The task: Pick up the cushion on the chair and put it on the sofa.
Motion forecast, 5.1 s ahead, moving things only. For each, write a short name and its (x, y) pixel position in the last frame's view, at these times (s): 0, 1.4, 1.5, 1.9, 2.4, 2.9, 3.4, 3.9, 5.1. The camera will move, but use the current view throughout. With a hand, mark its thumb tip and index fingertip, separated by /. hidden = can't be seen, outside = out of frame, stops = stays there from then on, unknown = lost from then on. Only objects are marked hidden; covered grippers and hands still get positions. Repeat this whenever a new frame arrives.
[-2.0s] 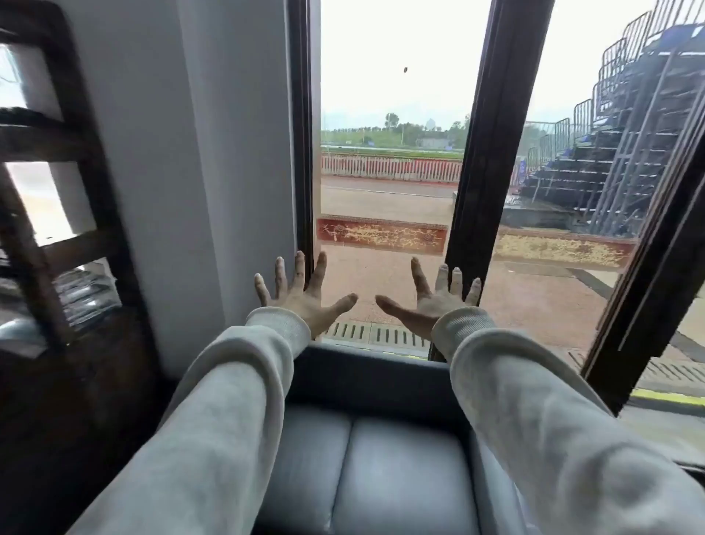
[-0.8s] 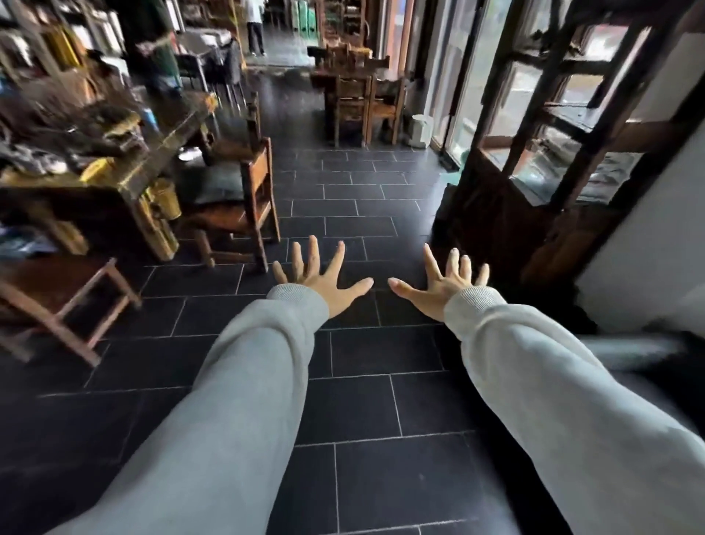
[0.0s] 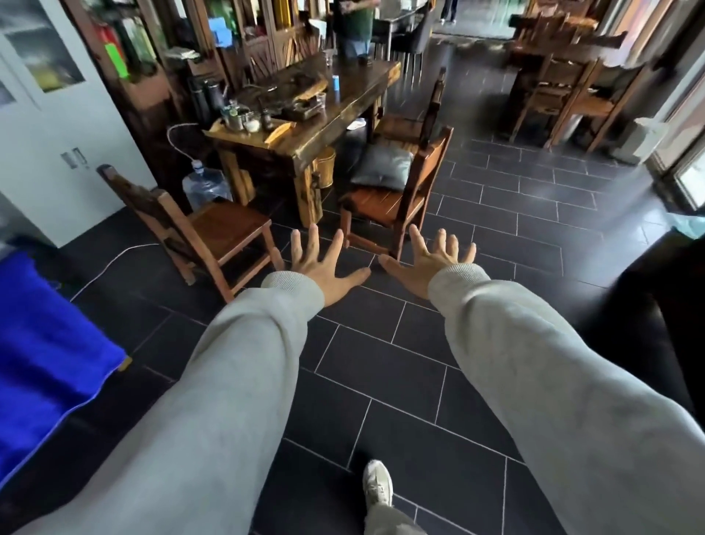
dark gray leather cushion: (382, 168) (382, 168) (382, 168) (382, 168) (382, 168) (382, 168) (385, 173) (387, 171) (414, 81)
left hand: (367, 270)/(339, 232) (337, 140)/(331, 136) (341, 138)/(335, 134) (357, 131)/(351, 129) (374, 141)/(372, 141) (385, 158)/(384, 156) (397, 151)/(393, 149) (397, 149)/(392, 149) (391, 69)/(385, 74)
right hand: (380, 256)/(413, 226) (364, 145)/(382, 132) (367, 143)/(384, 131) (379, 138)/(395, 135) (388, 152)/(403, 157) (384, 166)/(392, 179) (381, 176)/(387, 192) (371, 178)/(379, 195) (436, 84)/(455, 79)

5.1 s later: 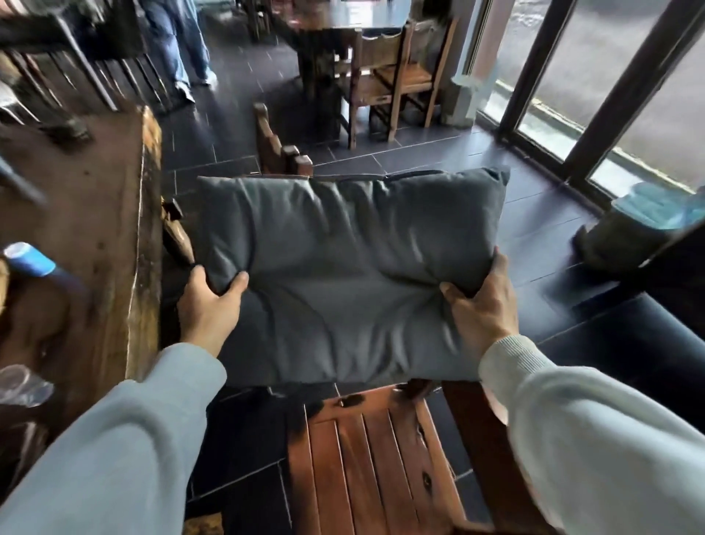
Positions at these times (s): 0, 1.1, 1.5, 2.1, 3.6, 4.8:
left hand: (248, 272)/(220, 274) outside unknown

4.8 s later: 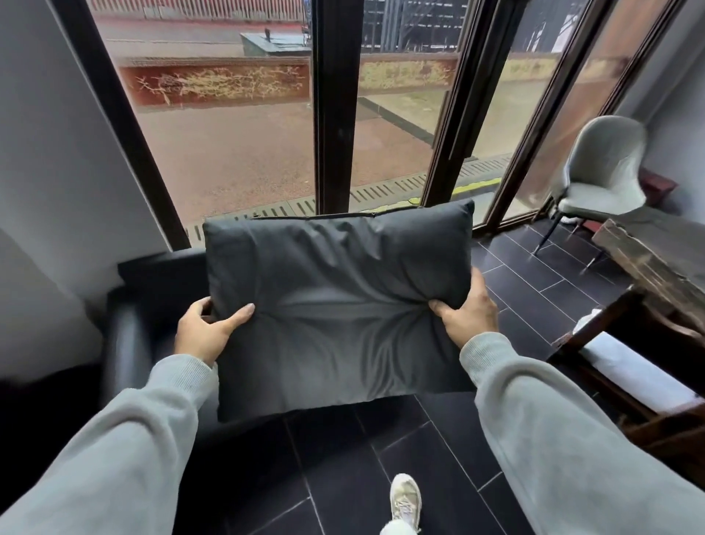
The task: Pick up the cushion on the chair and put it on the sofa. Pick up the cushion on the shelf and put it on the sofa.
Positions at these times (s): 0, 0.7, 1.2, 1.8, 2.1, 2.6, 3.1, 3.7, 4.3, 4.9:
dark gray leather cushion: (342, 311) (355, 244) (328, 230) (319, 246) (316, 247) (318, 243) (320, 243) (323, 252) stops
left hand: (255, 307)/(225, 301) (303, 237)/(280, 245) (282, 225)/(268, 227) (285, 260)/(273, 255) (283, 264)/(272, 259) (287, 246)/(264, 228) (293, 242)/(285, 222) (293, 249)/(290, 232) (289, 234)/(280, 216) (289, 120)/(266, 94)
right hand: (432, 305)/(464, 268) (417, 221)/(433, 197) (373, 213)/(386, 200) (358, 241)/(365, 230) (355, 246)/(359, 233) (351, 234)/(365, 213) (342, 229)/(342, 209) (346, 237)/(341, 220) (347, 226)/(347, 204) (325, 114)/(327, 89)

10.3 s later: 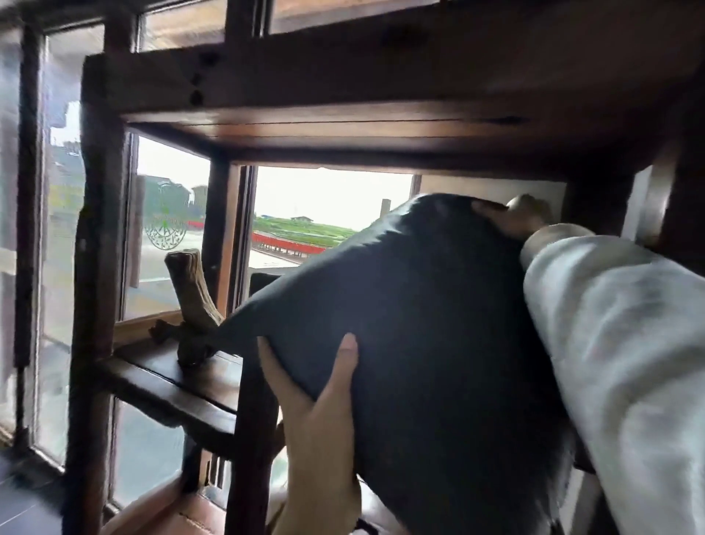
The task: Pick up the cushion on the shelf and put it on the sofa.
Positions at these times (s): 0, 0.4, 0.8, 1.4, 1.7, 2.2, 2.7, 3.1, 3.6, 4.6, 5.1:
dark gray leather cushion: (424, 353) (308, 315) (103, 290) hidden hidden hidden hidden hidden hidden outside outside
left hand: (369, 335)/(264, 313) (206, 309)/(76, 230) outside unknown
right hand: (472, 198)/(505, 219) (446, 140)/(481, 171) (347, 128)/(376, 193) unknown

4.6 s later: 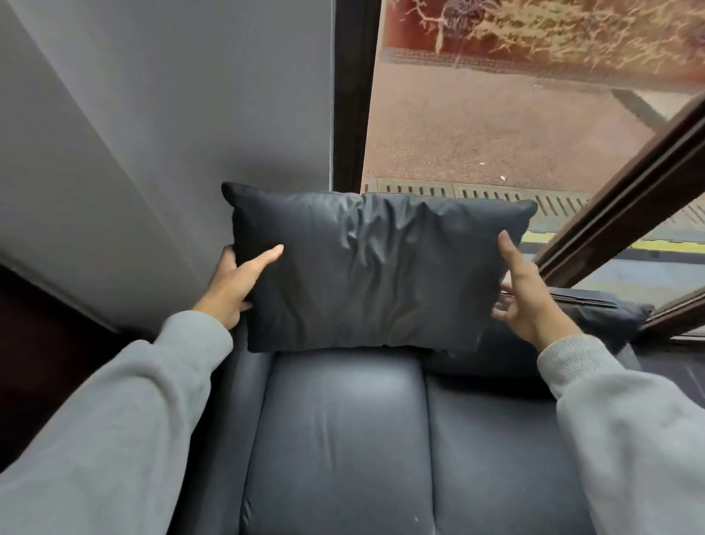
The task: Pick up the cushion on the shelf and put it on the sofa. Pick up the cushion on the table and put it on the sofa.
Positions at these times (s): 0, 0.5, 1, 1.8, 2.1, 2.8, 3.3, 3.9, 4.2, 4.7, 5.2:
dark gray leather cushion: (372, 272) (363, 293) (367, 306) (366, 313) (361, 316) (372, 316) (372, 316) hidden hidden hidden hidden
left hand: (284, 242)/(257, 240) (273, 243)/(269, 261) (281, 281)/(263, 277) (317, 319)/(317, 280) (315, 324)/(323, 286) (364, 252)/(368, 210) outside unknown
right hand: (498, 228)/(484, 245) (456, 270)/(464, 279) (450, 290)/(452, 285) (433, 303)/(451, 292) (403, 315)/(416, 289) (454, 274)/(476, 242) outside unknown

